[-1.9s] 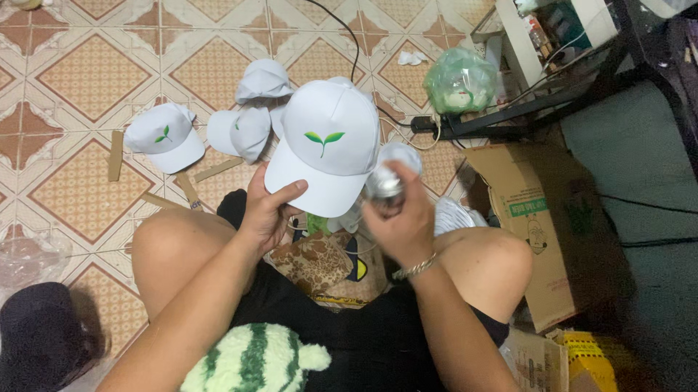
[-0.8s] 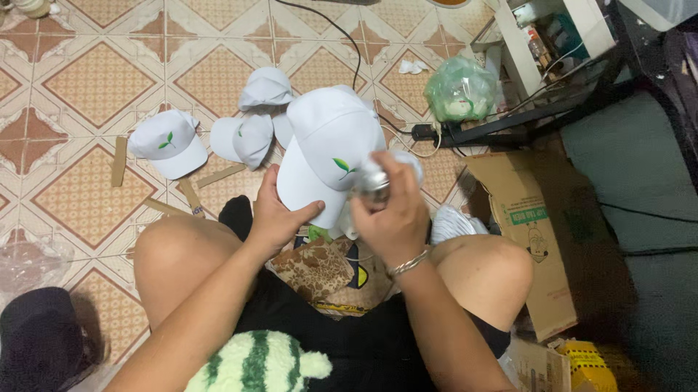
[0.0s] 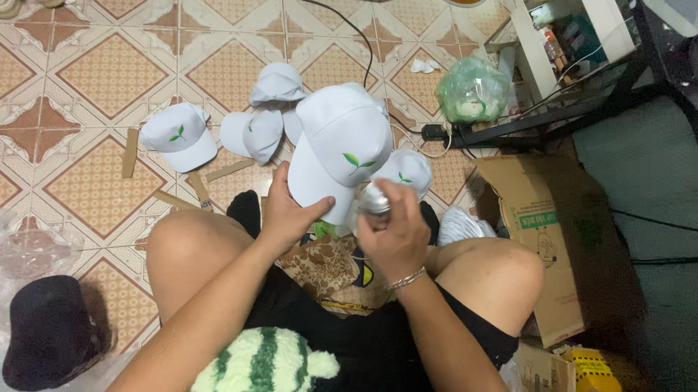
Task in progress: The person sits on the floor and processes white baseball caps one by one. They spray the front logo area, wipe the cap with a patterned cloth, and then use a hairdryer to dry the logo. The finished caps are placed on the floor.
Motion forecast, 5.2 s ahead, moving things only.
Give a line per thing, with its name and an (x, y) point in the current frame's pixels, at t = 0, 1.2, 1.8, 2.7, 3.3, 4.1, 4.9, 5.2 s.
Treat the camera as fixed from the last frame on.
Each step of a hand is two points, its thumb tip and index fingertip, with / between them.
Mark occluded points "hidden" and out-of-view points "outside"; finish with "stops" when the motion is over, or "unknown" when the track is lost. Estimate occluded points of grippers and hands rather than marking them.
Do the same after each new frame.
white cap with green sprout logo: (339, 150) (303, 137) (649, 391) outside (442, 391) outside outside (427, 299)
silver spray bottle: (375, 204) (365, 279) stops
left hand: (332, 199)/(310, 168) (273, 178)/(259, 160) (357, 261)/(387, 259) (319, 291)/(346, 268) (358, 308)/(359, 265) (383, 284)/(386, 255) (311, 242)/(354, 238) (292, 221)/(329, 219)
right hand: (367, 208)/(383, 176) (399, 205)/(411, 202) (460, 229)/(444, 206) (430, 288)/(410, 270) (383, 312)/(378, 289) (403, 310)/(437, 267) (447, 256)/(421, 231) (423, 248)/(388, 232)

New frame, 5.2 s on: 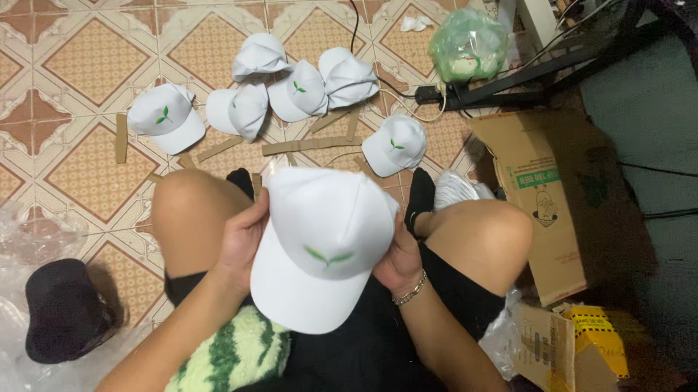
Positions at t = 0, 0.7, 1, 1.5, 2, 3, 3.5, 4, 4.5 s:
white cap with green sprout logo: (324, 245) (314, 228) (309, 216) (359, 105) (331, 111) (330, 121) stops
white cap with green sprout logo: (394, 145) (394, 145) (394, 145) (394, 145) (394, 145) (394, 145) (388, 137) (380, 94) (323, 157)
left hand: (262, 192)/(301, 190) (279, 190)/(285, 206) (298, 191)/(309, 206) (232, 125)/(243, 123) (251, 126)/(257, 124) (281, 151)/(286, 149) (287, 156)/(291, 153) (318, 152)/(309, 123) (325, 205)/(331, 161)
right hand: (400, 214)/(367, 200) (393, 197)/(352, 201) (372, 186)/(341, 203) (400, 126)/(387, 124) (366, 122)/(363, 125) (401, 144)/(405, 140) (393, 142)/(422, 121) (402, 118)/(399, 100) (351, 172)/(344, 169)

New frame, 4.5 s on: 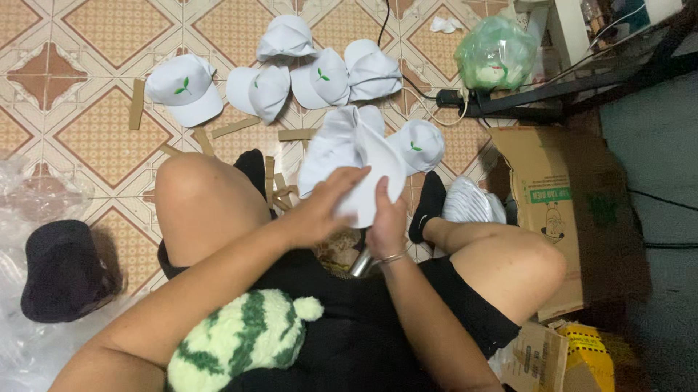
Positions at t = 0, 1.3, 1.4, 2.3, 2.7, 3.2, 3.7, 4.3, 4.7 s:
white cap with green sprout logo: (351, 166) (356, 218) (328, 235) (310, 266) (349, 234) (350, 255) (345, 221) (247, 97) (248, 83)
watermelon plush toy: (240, 338) (306, 293) (412, 279) (345, 232) (370, 202) (390, 203) (392, 186) (270, 95) (274, 87)
brown and green patterned cloth: (338, 250) (338, 250) (338, 250) (338, 250) (338, 250) (338, 250) (338, 250) (338, 250) (302, 198)
left hand: (349, 217)/(360, 172) (335, 171)/(322, 182) (314, 202)/(309, 209) (302, 288)/(282, 242) (321, 287)/(318, 268) (307, 270)/(309, 246) (306, 231)/(298, 200) (225, 118)/(203, 98) (226, 106)/(203, 86)
right hand: (378, 183)/(369, 177) (316, 349)/(312, 282) (376, 296)/(377, 240) (320, 266)/(333, 196) (377, 234)/(422, 204) (342, 263)/(331, 249) (336, 245)/(333, 217) (314, 208)/(319, 194) (323, 212)/(327, 207)

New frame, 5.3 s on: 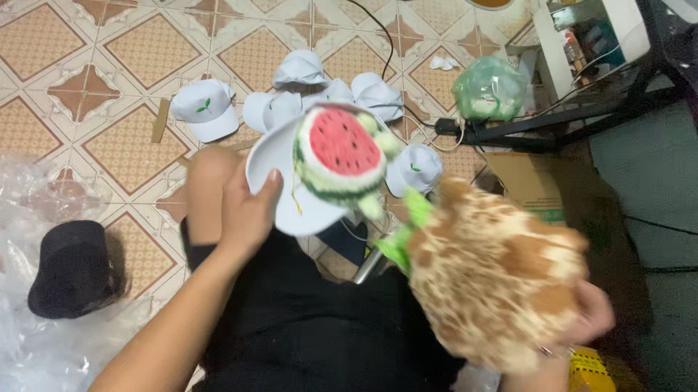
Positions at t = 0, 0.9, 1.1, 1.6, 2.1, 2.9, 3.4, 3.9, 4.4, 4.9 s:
white cap with green sprout logo: (311, 166) (305, 249) (312, 255) (304, 279) (322, 261) (361, 274) (338, 261) (344, 260) (329, 236) (333, 231)
brown and green patterned cloth: (491, 272) (350, 284) (353, 283) (365, 274) (377, 251) (408, 243) (398, 288) (385, 270) (383, 241) (363, 251)
left hand: (277, 173)/(273, 154) (301, 260)/(308, 242) (305, 271)/(315, 244) (305, 284)/(303, 251) (308, 315)/(313, 250) (360, 336)/(345, 324) (342, 321)/(326, 321) (328, 322)/(326, 294) (337, 267)/(346, 217) (322, 264)/(334, 218)
right hand: (532, 248)/(512, 218) (335, 289)/(338, 258) (336, 280)/(343, 268) (335, 293)/(331, 269) (338, 294)/(341, 295) (357, 315)/(367, 290) (320, 319)/(313, 298) (339, 310)/(339, 295) (309, 273)/(306, 246) (353, 308)/(355, 288)

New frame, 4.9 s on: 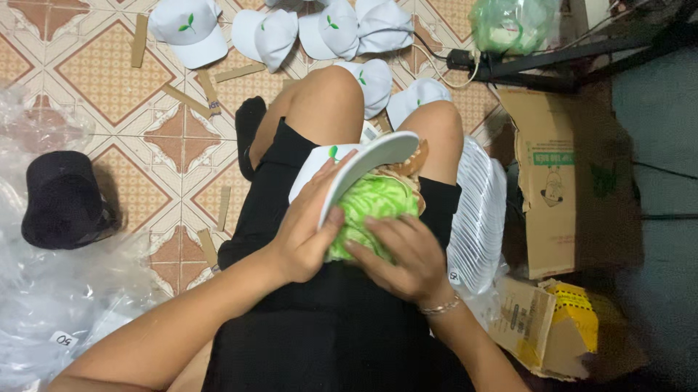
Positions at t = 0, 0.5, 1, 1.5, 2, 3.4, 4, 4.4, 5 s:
white cap with green sprout logo: (349, 177) (353, 204) (374, 214) (371, 160) (356, 189) (344, 166) (345, 173) (361, 196) (361, 202)
watermelon plush toy: hidden hidden (364, 270) (347, 259) hidden (356, 237) hidden hidden hidden
brown and green patterned cloth: (380, 201) (404, 180) (403, 232) (408, 192) (402, 158) (377, 192) (371, 201) (402, 201) (406, 206)
left hand: (339, 212)/(352, 163) (356, 259)/(381, 198) (328, 264)/(362, 213) (378, 182)/(379, 174) (379, 233)/(385, 197) (339, 209)/(319, 223) (339, 218)/(319, 226) (345, 252)/(331, 244) (343, 257)/(331, 253)
right hand: (366, 260)/(371, 240) (338, 242)/(343, 212) (395, 246)/(408, 229) (361, 229)/(360, 202) (358, 225)/(372, 199) (380, 217)/(395, 197) (334, 245)/(333, 221) (325, 231)/(334, 215) (332, 268)/(330, 254)

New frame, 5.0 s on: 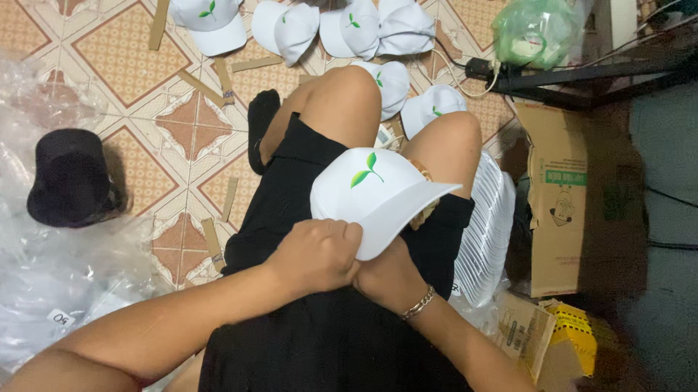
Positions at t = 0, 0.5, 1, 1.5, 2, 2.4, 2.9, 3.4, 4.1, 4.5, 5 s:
white cap with green sprout logo: (378, 199) (384, 251) (374, 237) (391, 155) (399, 24) outside outside outside outside outside (391, 7)
watermelon plush toy: hidden hidden hidden (317, 112) hidden hidden hidden hidden hidden outside outside
brown and green patterned cloth: (423, 207) (451, 226) (444, 228) (463, 139) (485, 32) (423, 3) outside outside hidden hidden hidden
white hairdryer: (384, 136) (384, 136) (384, 136) (384, 136) (384, 136) (376, 155) (380, 147) (636, 7) (529, 11) (511, 14) (488, 31)
left hand: (356, 254)/(345, 248) (337, 267)/(333, 246) (321, 210)/(317, 213) (299, 244)/(362, 186) (355, 44)/(373, 13) (339, 14)/outside outside outside (385, 22)/outside (386, 41)/(393, 12) (377, 52)/(385, 35)
right hand: (344, 264)/(343, 249) (441, 259)/(425, 250) (425, 255)/(419, 238) (442, 193)/(443, 155) (441, 105)/(441, 99) (357, 172)/(363, 168) (388, 166)/(393, 173) (537, 79)/(534, 65) (471, 74)/(476, 68) (463, 74)/(467, 73) (458, 82)/(464, 79)

